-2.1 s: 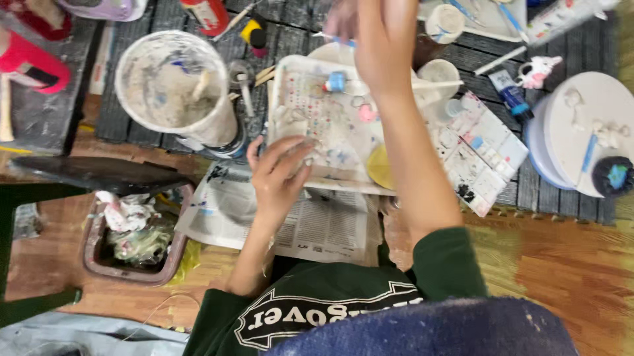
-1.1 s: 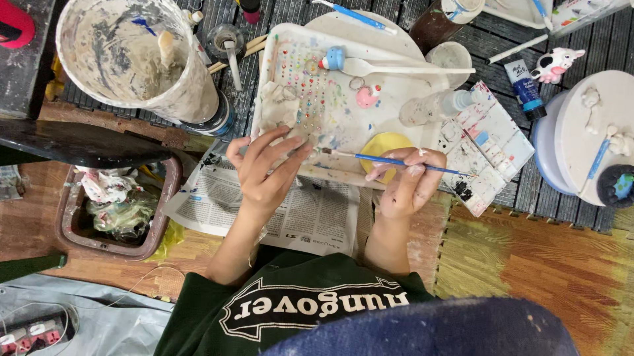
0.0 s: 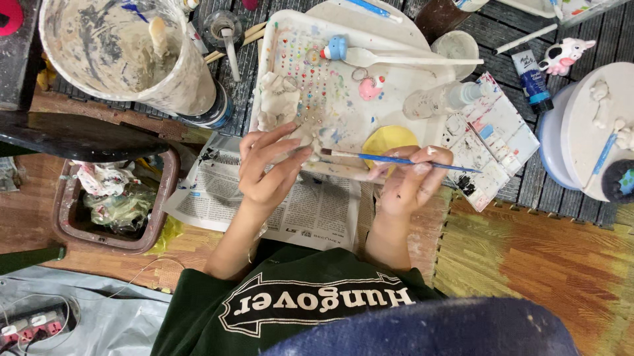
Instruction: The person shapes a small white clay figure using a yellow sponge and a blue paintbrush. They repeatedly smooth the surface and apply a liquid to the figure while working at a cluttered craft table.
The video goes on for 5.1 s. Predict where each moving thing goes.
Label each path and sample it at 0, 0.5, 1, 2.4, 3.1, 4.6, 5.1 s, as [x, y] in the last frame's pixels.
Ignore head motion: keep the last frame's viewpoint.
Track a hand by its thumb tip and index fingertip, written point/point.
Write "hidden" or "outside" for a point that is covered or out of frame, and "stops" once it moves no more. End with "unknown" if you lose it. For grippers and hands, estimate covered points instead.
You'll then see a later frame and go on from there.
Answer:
blue paintbrush: [400, 161] [403, 159] [394, 163] [396, 185] [384, 191] [389, 183] [402, 182]
left hand: [308, 150]/[302, 156] [309, 153]/[298, 164] [311, 155]/[300, 168] [313, 154]/[312, 165] [314, 153]/[310, 166] [310, 149]/[297, 163] [307, 150]/[297, 159]
right hand: [424, 163]/[422, 153] [427, 163]/[423, 152] [421, 164]/[417, 156] [404, 190]/[407, 178] [387, 192]/[387, 184] [401, 197]/[407, 180] [419, 191]/[421, 176]

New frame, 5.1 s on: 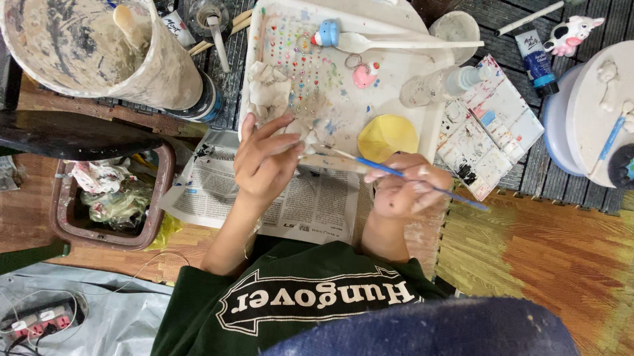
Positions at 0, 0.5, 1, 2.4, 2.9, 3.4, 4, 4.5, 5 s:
blue paintbrush: [401, 175] [417, 162] [404, 165] [390, 170] [385, 168] [381, 171] [377, 171] [374, 174] [389, 173]
white clay figure: [302, 135] [279, 130] [296, 134] [299, 129] [296, 131] [294, 134] [290, 133] [287, 133] [284, 127]
left hand: [303, 143]/[292, 153] [277, 137]/[270, 116] [295, 143]/[291, 124] [301, 143]/[301, 120] [294, 142]/[298, 122] [289, 141]/[296, 127] [287, 143]/[293, 125] [287, 144]/[289, 130] [284, 137]/[286, 118]
right hand: [419, 184]/[421, 168] [445, 165]/[437, 156] [431, 166]/[421, 156] [396, 176]/[402, 160] [394, 171]/[393, 163] [394, 178]/[393, 166] [387, 184]/[385, 171] [385, 180]/[383, 169] [394, 179]/[395, 168]

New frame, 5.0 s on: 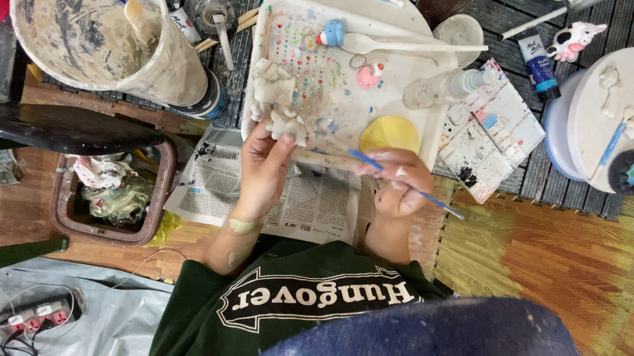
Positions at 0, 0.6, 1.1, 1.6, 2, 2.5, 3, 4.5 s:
blue paintbrush: [391, 173] [399, 152] [382, 174] [380, 167] [389, 169] [393, 150] [393, 146] [395, 162]
white clay figure: [287, 126] [293, 126] [298, 131] [298, 133] [302, 134] [305, 134] [294, 128] [296, 128]
left hand: [288, 136]/[290, 117] [293, 136]/[292, 103] [306, 147]/[287, 115] [308, 148]/[286, 120] [310, 145]/[291, 125] [310, 145]/[295, 128] [288, 134]/[286, 108] [295, 139]/[282, 121]
right hand: [396, 180]/[398, 168] [425, 158]/[419, 147] [394, 184]/[404, 169] [396, 178]/[395, 165] [401, 177]/[401, 165] [415, 162]/[410, 147] [415, 146]/[407, 139] [406, 170]/[406, 158]

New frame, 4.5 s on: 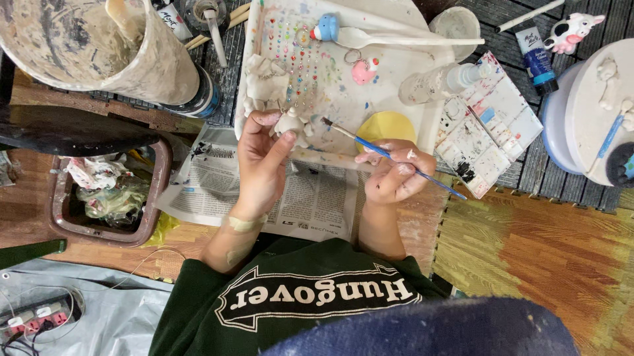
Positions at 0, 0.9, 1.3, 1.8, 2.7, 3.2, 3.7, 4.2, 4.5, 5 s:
blue paintbrush: [393, 158] [348, 120] [421, 158] [570, 199] [627, 143] outside [520, 129] [489, 148] [485, 151] [480, 157]
white clay figure: [292, 126] [321, 143] [383, 167] [525, 202] [584, 137] [606, 129] stops
white clay figure: [257, 76] [257, 76] [257, 76] [257, 76] [257, 76] [257, 76] [257, 76] [257, 76] [257, 76] [286, 122]
left hand: [292, 136]/[278, 118] [322, 169]/[316, 120] [352, 182]/[369, 142] [478, 212]/[488, 182] [553, 145]/[545, 122] [522, 189]/[525, 169] [455, 197]/[460, 197] [281, 150]/[282, 135] [285, 129]/[272, 102] [293, 136]/[290, 118]
right hand: [404, 167]/[404, 154] [336, 143]/[349, 134] [392, 170]/[415, 179] [533, 191]/[557, 203] [607, 132]/[621, 142] [626, 129]/outside [494, 128]/[509, 132] [461, 144]/[473, 149] [458, 151]/[468, 157] [456, 157]/[465, 162]

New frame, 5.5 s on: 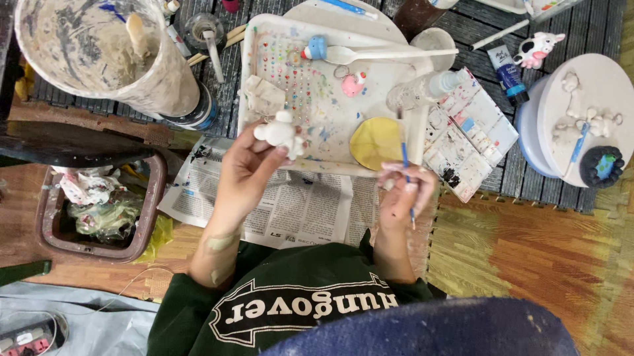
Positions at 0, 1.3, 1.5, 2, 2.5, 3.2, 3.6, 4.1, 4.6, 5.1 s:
blue paintbrush: [406, 166] [372, 138] [372, 129] outside outside stops
white clay figure: [280, 134] [298, 140] [285, 144] [282, 132] [284, 119] [315, 95] [289, 105] [290, 121] [282, 128] [282, 124]
round yellow sponge: [377, 143] [377, 143] [377, 143] [377, 143] [376, 148] [374, 155] [377, 148] outside outside outside
left hand: [282, 151]/[282, 127] [292, 153]/[294, 124] [283, 145]/[285, 121] [279, 143]/[285, 116] [277, 147]/[286, 120] [265, 123]/[274, 99] [265, 126]/[278, 106] [276, 134]/[284, 113] [278, 137]/[292, 119] [278, 137]/[290, 117]
right hand: [412, 181]/[407, 172] [365, 164]/[361, 143] [376, 146]/[373, 132] outside unknown

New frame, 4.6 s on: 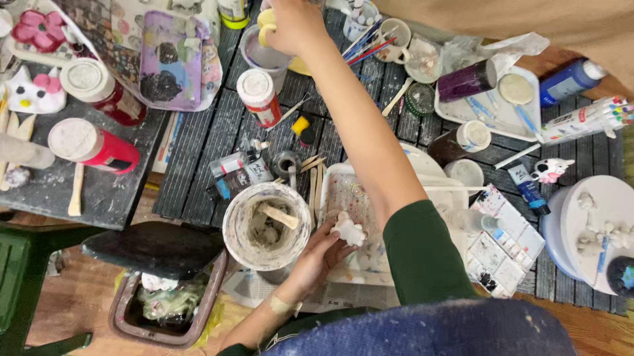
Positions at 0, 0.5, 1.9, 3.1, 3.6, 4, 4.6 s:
white clay figure: [348, 229] [348, 228] [335, 220] [360, 243] [353, 234] [359, 240] [362, 238]
round yellow sponge: [266, 26] [259, 21] [344, 95] [393, 253] [393, 249] [399, 240] [399, 244]
left hand: [333, 232]/[343, 215] [334, 232]/[340, 214] [333, 234]/[333, 209] [360, 255]/[358, 230] [350, 245]/[352, 225] [352, 250]/[353, 228] [357, 248]/[357, 226]
right hand: [269, 29]/[269, 9] [260, 24]/[260, 9] [327, 84]/[342, 75] [383, 241]/[394, 246] [385, 240]/[395, 246] [387, 234]/[396, 240] [390, 238]/[398, 246]

